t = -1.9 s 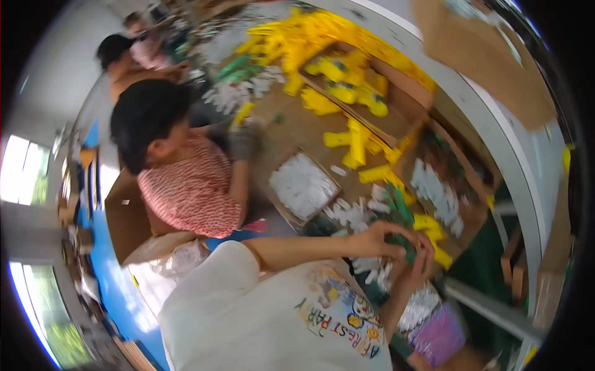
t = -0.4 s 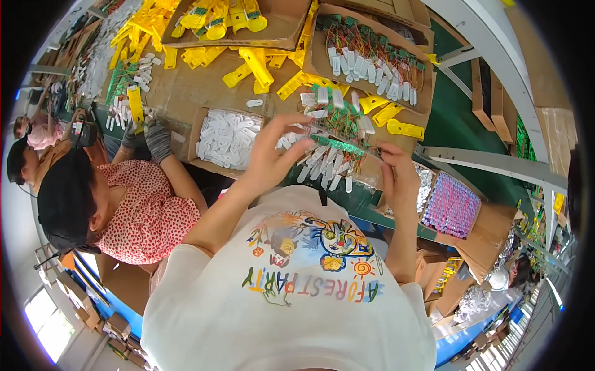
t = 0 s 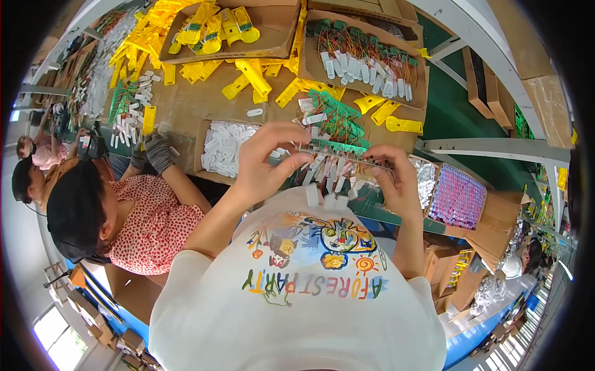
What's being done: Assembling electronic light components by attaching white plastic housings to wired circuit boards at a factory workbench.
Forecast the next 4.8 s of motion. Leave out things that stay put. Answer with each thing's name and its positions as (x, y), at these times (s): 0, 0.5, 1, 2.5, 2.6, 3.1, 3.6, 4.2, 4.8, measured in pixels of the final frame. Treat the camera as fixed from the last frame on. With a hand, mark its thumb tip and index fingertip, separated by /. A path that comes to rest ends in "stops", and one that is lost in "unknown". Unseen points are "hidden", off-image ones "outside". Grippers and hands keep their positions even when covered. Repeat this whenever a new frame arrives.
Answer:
green circuit board strip with wired white housings: (342, 159) (335, 161) (350, 156) (360, 134) (367, 134) (415, 61) (401, 66) stops
green circuit board strip with wired white housings: (338, 147) (338, 147) (338, 147) (338, 147) (338, 147) (338, 147) (329, 150) (349, 171) (353, 176)
left hand: (309, 159)/(303, 136) (303, 162)/(306, 153) (323, 164)/(331, 147) (351, 136)/(355, 123) (355, 129)/(360, 118) (418, 46)/(419, 47) (306, 153)/(306, 141) (313, 171)/(313, 154) (327, 188)/(338, 170)
right hand: (374, 169)/(376, 158) (364, 171)/(366, 156) (366, 168)/(381, 143) (359, 133)/(358, 130) (360, 137)/(360, 131) (415, 44)/(412, 37) (350, 158)/(351, 152) (364, 187)/(371, 171) (363, 182)/(377, 162)

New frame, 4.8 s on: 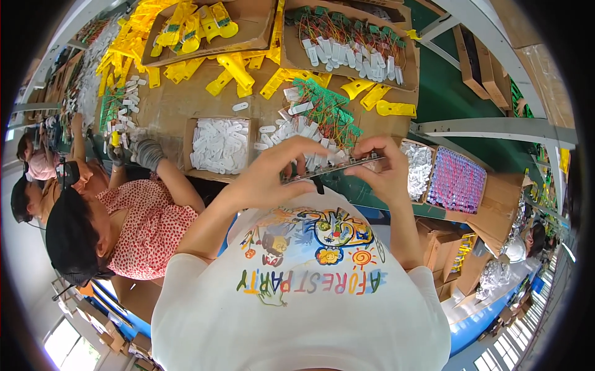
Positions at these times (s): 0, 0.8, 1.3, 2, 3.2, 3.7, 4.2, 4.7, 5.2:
green circuit board strip with wired white housings: (335, 167) (329, 157) (320, 149) (328, 132) (397, 44) (390, 32) (387, 66) stops
green circuit board strip with wired white housings: hidden hidden hidden hidden hidden hidden (322, 114) (344, 119) (379, 119)
left hand: (309, 181)/(319, 161) (300, 162)/(304, 154) (305, 144)/(317, 137) (333, 131)/(335, 117) (402, 23)/(403, 23) (383, 19)/(376, 8) (301, 183)/(306, 175) (317, 114)/(318, 94) (361, 127)/(362, 117)
right hand: (348, 172)/(361, 150) (348, 164)/(350, 152) (337, 145)/(332, 142) (342, 121)/(337, 120) (404, 29)/(404, 25) (392, 18)/(393, 13) (319, 103)/(323, 95) (363, 133)/(363, 122) (385, 132)/(384, 120)

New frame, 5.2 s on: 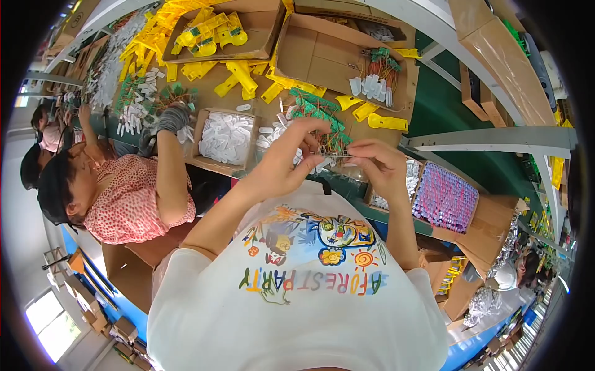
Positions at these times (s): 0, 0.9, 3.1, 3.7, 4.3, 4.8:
green circuit board strip with wired white housings: (337, 156) (322, 133) (366, 57) stops
green circuit board strip with wired white housings: hidden hidden (339, 161) (345, 158) (344, 160) (351, 167)
left hand: (320, 154)/(322, 143) (323, 126)/(331, 121) (295, 165)/(293, 159) (294, 167)/(312, 157) (342, 175)/(345, 165) (347, 187)/(352, 179)
right hand: (357, 158)/(356, 145) (335, 133)/(337, 116) (356, 177)/(357, 159) (368, 176)/(379, 160) (352, 178)/(367, 156) (359, 181)/(372, 166)

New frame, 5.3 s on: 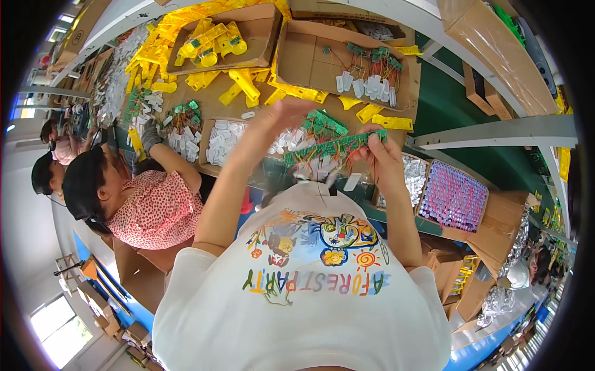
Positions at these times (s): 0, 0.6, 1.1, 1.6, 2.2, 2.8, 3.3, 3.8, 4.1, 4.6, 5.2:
green circuit board strip with wired white housings: (335, 147) (317, 134) (310, 136) (305, 130) (324, 38) (321, 47) stops
green circuit board strip with wired white housings: hidden hidden hidden hidden hidden (309, 128) (306, 124) (307, 135) (302, 149) (314, 147) (305, 154)
left hand: (281, 101)/(302, 98) (296, 123)/(302, 121) (310, 131)/(310, 123) (304, 132)/(302, 120) (325, 23)/(320, 15) (267, 140)/(272, 133) (276, 138)/(280, 132) (271, 141)/(272, 124) (268, 144)/(264, 135) (284, 157)/(296, 139) (279, 168)/(289, 150)
right hand: (373, 134)/(361, 130) (332, 143)/(334, 134) (323, 134)/(321, 133) (325, 118)/(313, 115) (333, 11)/(328, 12) (314, 116)/(317, 111) (312, 117)/(316, 113) (334, 146)/(337, 128) (331, 158)/(330, 145) (330, 154)/(342, 132) (330, 153)/(330, 141)

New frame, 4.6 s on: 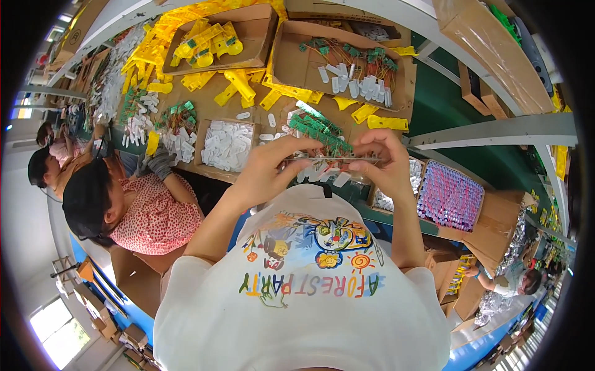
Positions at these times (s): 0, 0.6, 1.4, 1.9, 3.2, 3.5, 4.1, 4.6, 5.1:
green circuit board strip with wired white housings: (335, 159) (327, 166) (330, 148) (321, 128) (320, 56) stops
green circuit board strip with wired white housings: hidden hidden hidden hidden (322, 163) (329, 169) (339, 165) (329, 165) (310, 145)
left hand: (306, 169)/(318, 151) (301, 179)/(311, 162) (308, 129)/(320, 127) (332, 126)/(333, 118) (293, 168)/(292, 152) (291, 171)/(286, 160) (313, 172)/(327, 156) (308, 182)/(319, 167) (303, 132)/(315, 130)
right hand: (351, 166)/(361, 144) (351, 164)/(350, 153) (336, 132)/(330, 137) (332, 111)/(320, 108) (341, 173)/(345, 157) (346, 177)/(348, 165) (359, 171)/(370, 155) (356, 164)/(355, 151) (318, 151)/(320, 140)

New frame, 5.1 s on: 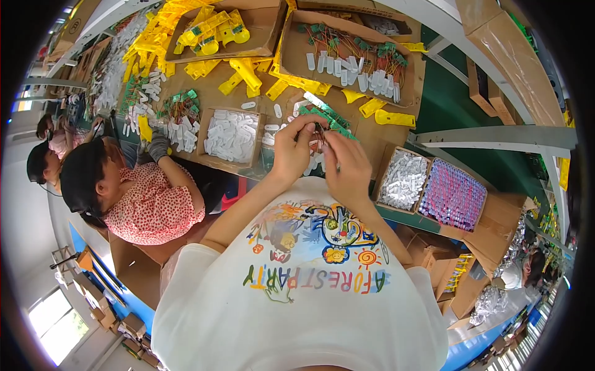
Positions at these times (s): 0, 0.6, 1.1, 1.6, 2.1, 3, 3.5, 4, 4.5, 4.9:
green circuit board strip with wired white housings: (319, 137) (328, 132) (334, 81) (326, 45) stops
green circuit board strip with wired white housings: hidden hidden hidden (319, 129) (319, 129) (310, 106) (359, 53) (331, 128) (329, 136) (326, 140)
left hand: (311, 124)/(323, 122) (326, 128)/(333, 120) (341, 85)/(341, 75) (310, 26)/(304, 19) (279, 131)/(278, 116) (255, 119)/(254, 108) (261, 119)/(262, 108) (298, 134)/(294, 110) (295, 145)/(277, 133) (292, 147)/(297, 133)
right hand: (327, 144)/(329, 133) (337, 125)/(331, 122) (355, 78)/(348, 67) (376, 57)/(373, 54) (338, 126)/(340, 120) (335, 110)/(339, 99) (357, 88)/(354, 83) (355, 142)/(360, 116) (354, 146)/(355, 132) (355, 145)/(364, 124)

